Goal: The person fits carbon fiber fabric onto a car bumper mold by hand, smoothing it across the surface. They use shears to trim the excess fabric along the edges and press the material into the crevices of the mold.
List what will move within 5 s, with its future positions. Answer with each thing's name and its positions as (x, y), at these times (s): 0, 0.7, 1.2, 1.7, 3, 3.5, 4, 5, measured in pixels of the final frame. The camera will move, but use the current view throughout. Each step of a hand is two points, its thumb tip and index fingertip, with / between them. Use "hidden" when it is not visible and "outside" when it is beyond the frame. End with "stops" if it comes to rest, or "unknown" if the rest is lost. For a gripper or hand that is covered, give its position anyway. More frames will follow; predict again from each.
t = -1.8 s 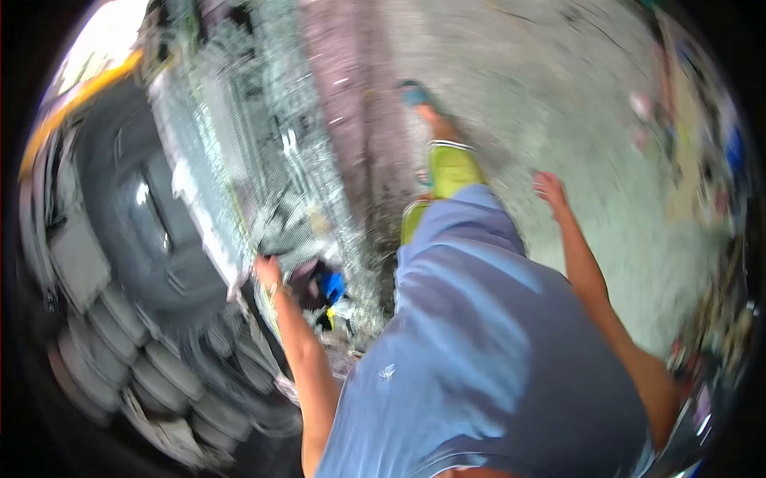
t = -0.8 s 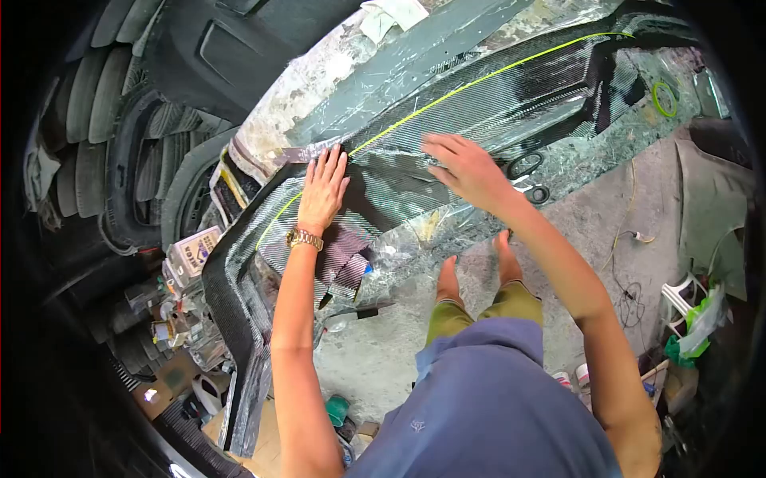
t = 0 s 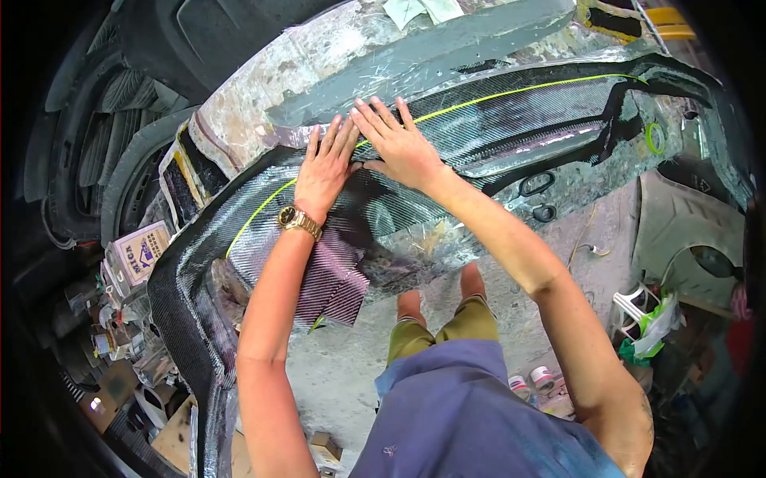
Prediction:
carbon fiber fabric sheet with yellow-green edge: (421, 165) (423, 160) (431, 156) (426, 157) (411, 163) (401, 169) (410, 170) (403, 169)
left hand: (357, 165)/(358, 124) (358, 164)/(357, 121) (401, 198)/(416, 161) (368, 190)/(380, 155) (367, 160)/(378, 123) (335, 183)/(336, 144) (338, 182)/(334, 148) (245, 255)/(228, 244)
right hand: (368, 165)/(356, 113) (403, 146)/(402, 95) (435, 195)/(445, 148) (419, 185)/(421, 140) (380, 164)/(383, 112) (378, 163)/(381, 112) unknown

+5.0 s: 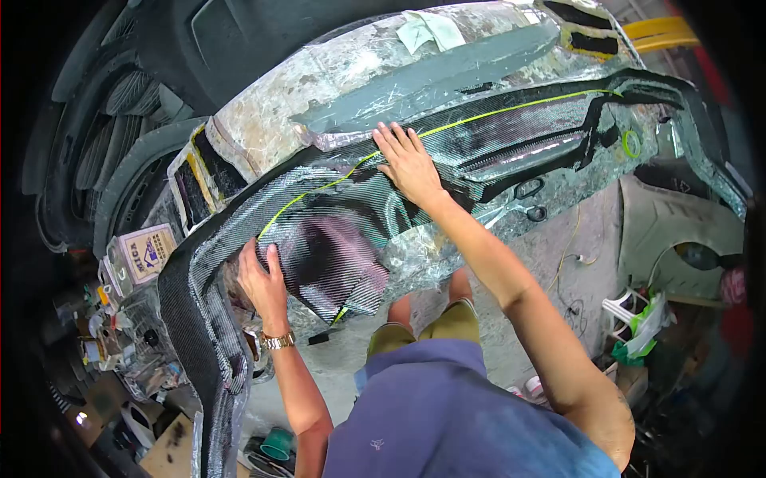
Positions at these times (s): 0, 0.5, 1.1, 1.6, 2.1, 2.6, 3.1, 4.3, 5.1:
carbon fiber fabric sheet with yellow-green edge: (416, 174) (411, 180) (405, 185) (423, 176) (420, 177) (419, 177) (416, 178) (420, 175) (421, 173)
left hand: (270, 247)/(252, 237) (341, 294)/(336, 292) (280, 267)/(277, 267) (278, 225)/(263, 215) (352, 189)/(334, 180) (357, 175)/(340, 181) (366, 177)/(347, 186) (353, 178)/(336, 177) (367, 196)/(374, 166)

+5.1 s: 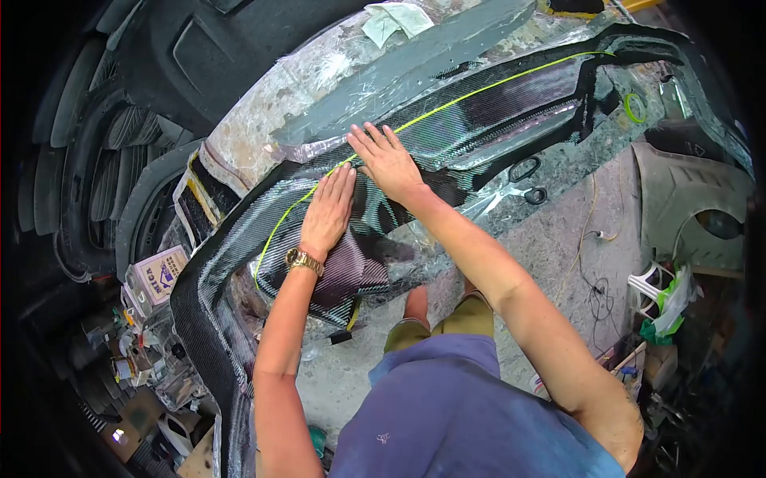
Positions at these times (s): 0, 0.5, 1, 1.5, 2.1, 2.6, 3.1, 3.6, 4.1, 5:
carbon fiber fabric sheet with yellow-green edge: (401, 170) (400, 174) (406, 170) (414, 165) (416, 176) (406, 182) (401, 181) (393, 183) (389, 179) (389, 179)
large black-handled shears: (510, 189) (510, 189) (510, 189) (510, 189) (518, 186) (566, 228) (514, 176) (462, 121) (404, 98) (391, 99)
left hand: (350, 201)/(351, 170) (351, 177)/(347, 167) (350, 174)/(347, 172) (362, 171)/(352, 166) (359, 172)/(352, 168) (354, 187)/(344, 164) (394, 151)/(358, 165) (385, 140)/(362, 168) (380, 141)/(357, 169) (392, 141)/(355, 167)
right hand: (361, 167)/(350, 134) (364, 165)/(351, 135) (421, 153)/(428, 111) (538, 208)/(536, 183) (541, 193)/(528, 176) (588, 237)/(571, 227) (537, 214)/(537, 187) (477, 149)/(476, 110) (428, 101)/(429, 77) (416, 97)/(410, 70)

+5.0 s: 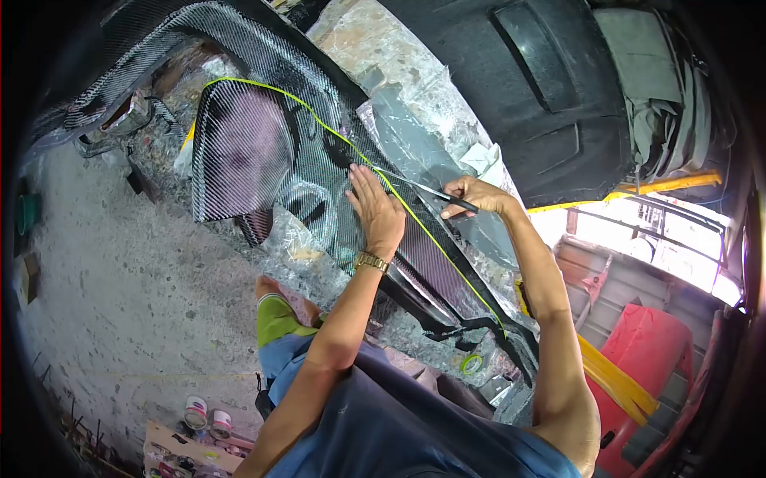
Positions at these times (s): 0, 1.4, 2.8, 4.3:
large black-handled shears: (436, 194) (416, 322) (358, 306) (358, 306)
left hand: (390, 195)/(359, 166) (332, 188)/(319, 159) (314, 134)/(319, 110) (327, 149)/(322, 134)
right hand: (441, 215)/(463, 206) (416, 349)/(430, 333) (356, 177)/(380, 164) (351, 166)/(374, 158)

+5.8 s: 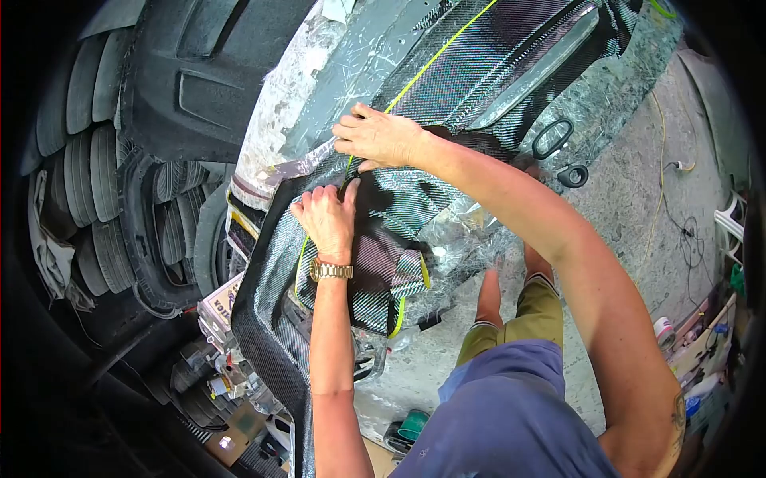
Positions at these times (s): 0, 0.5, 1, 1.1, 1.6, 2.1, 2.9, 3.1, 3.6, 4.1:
carbon fiber fabric sheet with yellow-green edge: (413, 149) (413, 145) (414, 145) (414, 146) (420, 151) (416, 148) (416, 143) (421, 140) (438, 131) (427, 150)
large black-handled shears: (551, 163) (551, 163) (551, 163) (551, 163) (551, 163) (551, 163) (551, 163) (551, 163) (544, 169) (536, 179)
left hand: (352, 183)/(335, 199) (348, 186)/(338, 198) (353, 178)/(335, 195) (353, 179)/(335, 196) (367, 183)/(351, 185) (365, 166)/(353, 167) (372, 159)/(352, 164) (370, 159)/(350, 159) (371, 159)/(354, 130) (368, 158)/(374, 116)
right hand: (363, 168)/(346, 145) (364, 170)/(345, 143) (364, 170)/(343, 146) (363, 169)/(344, 145) (447, 198)/(452, 193) (457, 242)/(461, 236) (448, 255)/(453, 247) (500, 259)/(503, 251) (576, 184)/(562, 151) (579, 181)/(561, 159)

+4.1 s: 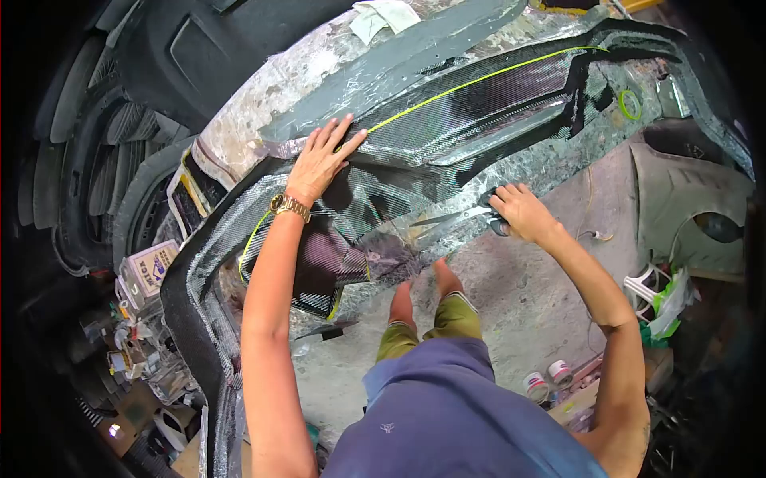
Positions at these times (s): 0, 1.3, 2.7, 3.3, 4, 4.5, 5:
carbon fiber fabric sheet with yellow-green edge: (395, 170) (383, 171) (380, 170) (379, 169) (379, 169) (377, 169) hidden
large black-handled shears: (472, 214) (441, 202) (440, 190) (428, 191) (434, 193) (431, 191) (427, 194)
left hand: (343, 162)/(366, 130) (344, 162)/(350, 122) (345, 161)/(348, 121) stops
right hand: (504, 222)/(495, 203) (456, 239)/(482, 213) (456, 222)/(474, 203) (438, 220)/(464, 205) (445, 223)/(470, 208) (444, 223)/(465, 205) (438, 225)/(463, 209)

